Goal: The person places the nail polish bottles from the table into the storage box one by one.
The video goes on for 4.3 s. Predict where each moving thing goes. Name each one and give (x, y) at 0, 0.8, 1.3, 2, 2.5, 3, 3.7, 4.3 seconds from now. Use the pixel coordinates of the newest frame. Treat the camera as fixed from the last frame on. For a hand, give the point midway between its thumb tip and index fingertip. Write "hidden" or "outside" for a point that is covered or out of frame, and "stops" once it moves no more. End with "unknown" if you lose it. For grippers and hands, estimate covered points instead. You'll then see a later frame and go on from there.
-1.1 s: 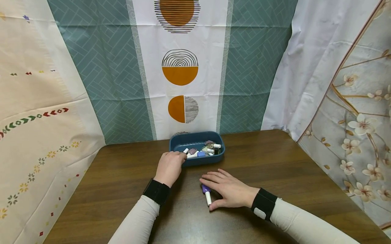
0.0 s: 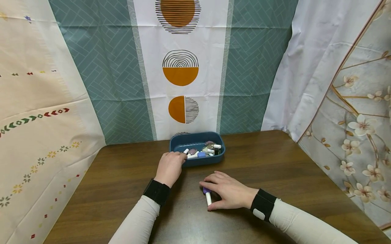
purple nail polish bottle with white cap: (207, 194) (208, 183) (208, 171) (208, 150) (205, 147) (201, 147) (201, 149) (193, 149)
right hand: (201, 196) (203, 184) (203, 172) (203, 151) (201, 148) (198, 148) (197, 152) (197, 151)

